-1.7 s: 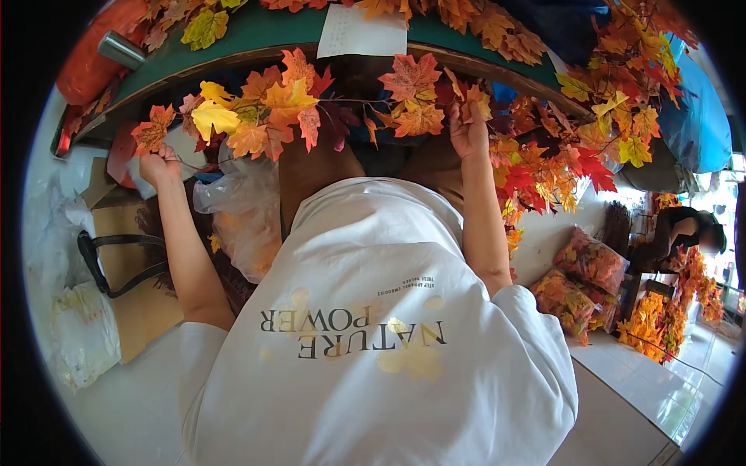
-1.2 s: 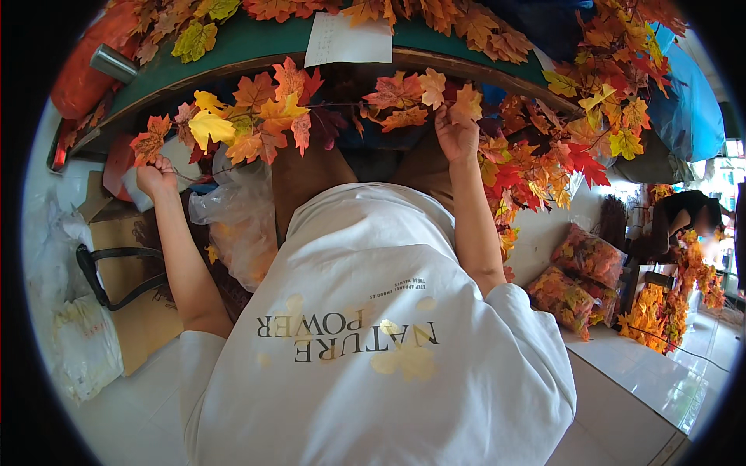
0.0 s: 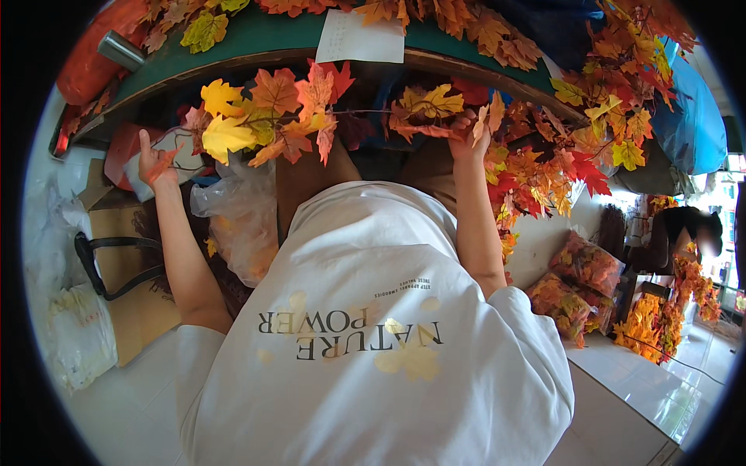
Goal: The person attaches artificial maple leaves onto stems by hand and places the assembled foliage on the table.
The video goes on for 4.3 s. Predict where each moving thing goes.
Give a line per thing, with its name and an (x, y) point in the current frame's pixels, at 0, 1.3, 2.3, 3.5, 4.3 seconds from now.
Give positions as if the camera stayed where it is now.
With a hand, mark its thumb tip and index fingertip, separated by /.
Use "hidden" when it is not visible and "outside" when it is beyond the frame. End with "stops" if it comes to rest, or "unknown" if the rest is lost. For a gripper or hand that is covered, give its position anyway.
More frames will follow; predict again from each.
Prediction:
left hand: (142, 135)/(152, 145) (141, 132)/(147, 149) (144, 130)/(151, 151) (149, 130)/(154, 154) (154, 126)/(157, 151)
right hand: (485, 114)/(477, 106) (506, 114)/(498, 114) stops

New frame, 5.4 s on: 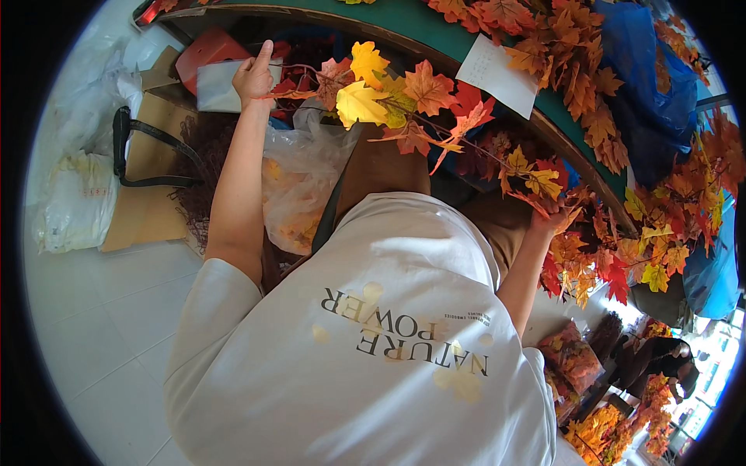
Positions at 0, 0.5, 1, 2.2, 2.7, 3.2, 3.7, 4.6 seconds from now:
autumn maple leaf garland: (449, 133) (449, 134) (451, 133) (456, 138) (458, 139) (460, 139) (461, 141) (463, 146)
left hand: (269, 43)/(257, 68) (273, 42)/(258, 67) (275, 42)/(259, 68) (275, 41)/(263, 64) (279, 41)/(265, 65) (282, 42)/(267, 66) (284, 42)/(272, 64) (295, 50)/(298, 66)

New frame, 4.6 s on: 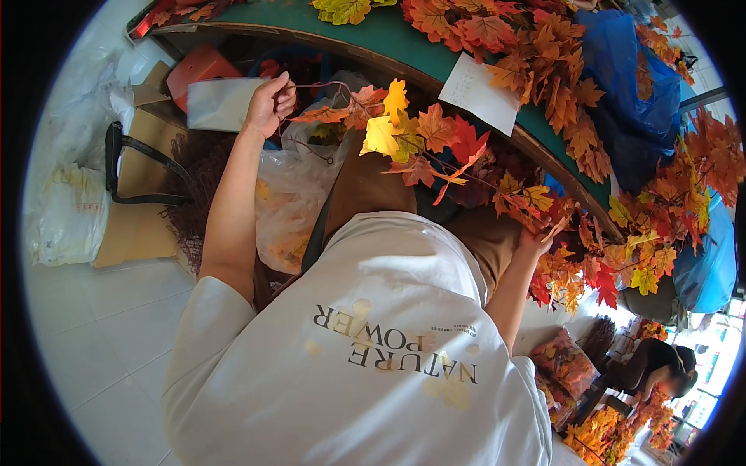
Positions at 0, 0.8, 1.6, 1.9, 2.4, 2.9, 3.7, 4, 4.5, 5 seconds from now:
autumn maple leaf garland: (449, 165) (452, 163) (440, 155) (445, 160) (468, 172) (451, 162) (435, 138) (435, 136) (432, 136) (439, 141)
left hand: (285, 73)/(287, 90) (289, 75)/(293, 91) (349, 82)/(360, 91) (388, 108)/(393, 116) (463, 144)/(464, 121) (410, 123)/(407, 114) (378, 116)/(380, 104) (374, 122)/(375, 112) (373, 126)/(373, 115) (382, 125)/(383, 114)
right hand: (554, 223)/(554, 212) (554, 220)/(556, 208) (515, 206)/(516, 205) (486, 166)/(476, 154) (491, 141)/(483, 133) (537, 74)/(529, 69) (437, 28)/(451, 7) (453, 7)/outside (475, 2)/(477, 3) (477, 8)/(478, 3)

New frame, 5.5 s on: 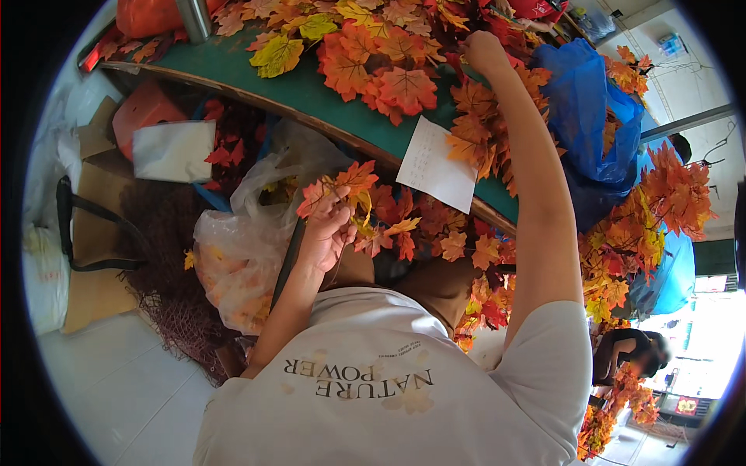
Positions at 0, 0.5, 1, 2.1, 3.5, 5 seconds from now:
autumn maple leaf garland: (390, 224) (401, 248) (405, 259) (425, 246) (425, 252) (393, 220)
red and purple leaf sprig: (466, 58) (424, 138) (394, 206) (396, 207) (411, 214) (308, 193)
left hand: (345, 209)/(345, 190) (370, 214)/(363, 186) (397, 239)/(389, 206) (394, 237)/(386, 204) (394, 236)/(396, 214) (339, 207)/(341, 195)
right hand: (460, 45)/(469, 46) (440, 149)/(438, 141) (412, 220)/(400, 219) (411, 222)/(396, 221) (405, 231)/(408, 229) (420, 184)/(423, 183)

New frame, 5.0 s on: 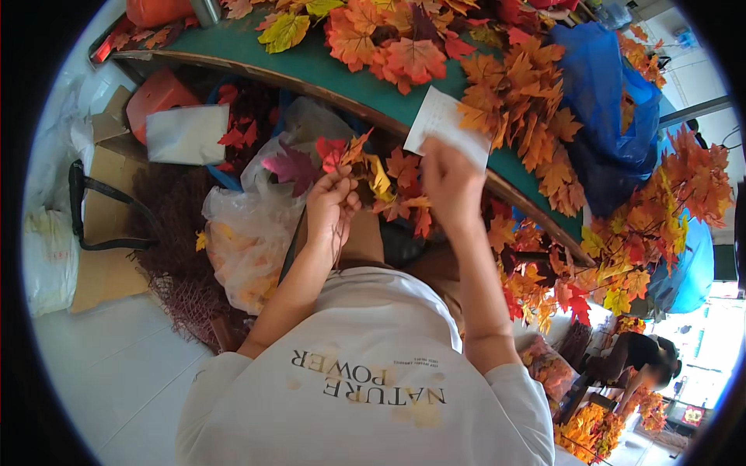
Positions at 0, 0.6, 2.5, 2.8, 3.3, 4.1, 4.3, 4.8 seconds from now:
autumn maple leaf garland: (402, 192) (413, 190) (454, 223) (451, 224) (450, 220) (450, 217) (452, 217) (465, 216)
red and purple leaf sprig: (315, 163) (316, 151) (330, 157) (338, 159) (342, 165) (343, 164) (349, 165) (343, 168)
orange maple leaf sprig: (480, 119) (480, 119) (409, 164) (405, 169) (403, 170) (402, 168) (408, 174) (408, 177)
left hand: (346, 177)/(348, 166) (337, 175)/(341, 165) (383, 186)/(387, 170) (392, 194)/(392, 172) (393, 194)/(391, 174) (393, 196)/(392, 176) (392, 196)/(388, 187) (386, 199)/(375, 201)
right hand: (428, 150)/(432, 149) (468, 113)/(458, 104) (409, 178)/(407, 177) (414, 180)/(407, 180) (414, 184)/(405, 179) (406, 192)/(401, 194) (405, 191)/(404, 191) (398, 199)/(395, 202)

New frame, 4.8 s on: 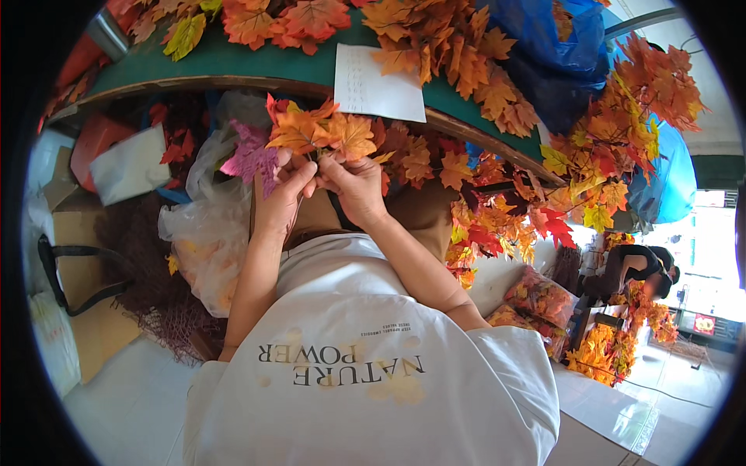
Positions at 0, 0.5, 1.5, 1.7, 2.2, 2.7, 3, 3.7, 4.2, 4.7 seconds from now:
autumn maple leaf garland: (402, 157) (400, 155) (392, 162) (393, 160) (388, 166) (388, 161) (389, 161) (365, 151) (323, 144) (328, 152)
red and purple leaf sprig: (261, 146) (264, 139) (268, 141) (261, 143) (259, 146) (256, 145) (256, 146) (229, 140) (235, 128) (238, 118)
orange maple leaf sprig: (322, 133) (330, 133) (324, 130) (327, 125) (327, 131) (324, 130) (326, 130) (293, 124) (282, 134) (273, 132)
yellow-green leaf sprig: (189, 31) (189, 31) (189, 31) hidden hidden hidden hidden hidden (180, 32) (228, 58)
left hand: (314, 163)/(303, 169) (312, 161)/(306, 145) (315, 162)/(308, 155) (313, 157)/(310, 145) (310, 157)/(306, 148) (309, 158)/(303, 151) (307, 159)/(305, 154) (274, 144)/(279, 135) (271, 170)/(267, 138) (257, 166)/(263, 158)
right hand: (327, 159)/(325, 163) (327, 160)/(326, 157) (327, 156)/(323, 159) (325, 154)/(321, 155) (322, 161)/(322, 155) (321, 160)/(320, 156) (319, 159)/(318, 157) (309, 190)/(310, 192) (202, 2)/(195, 2) outside

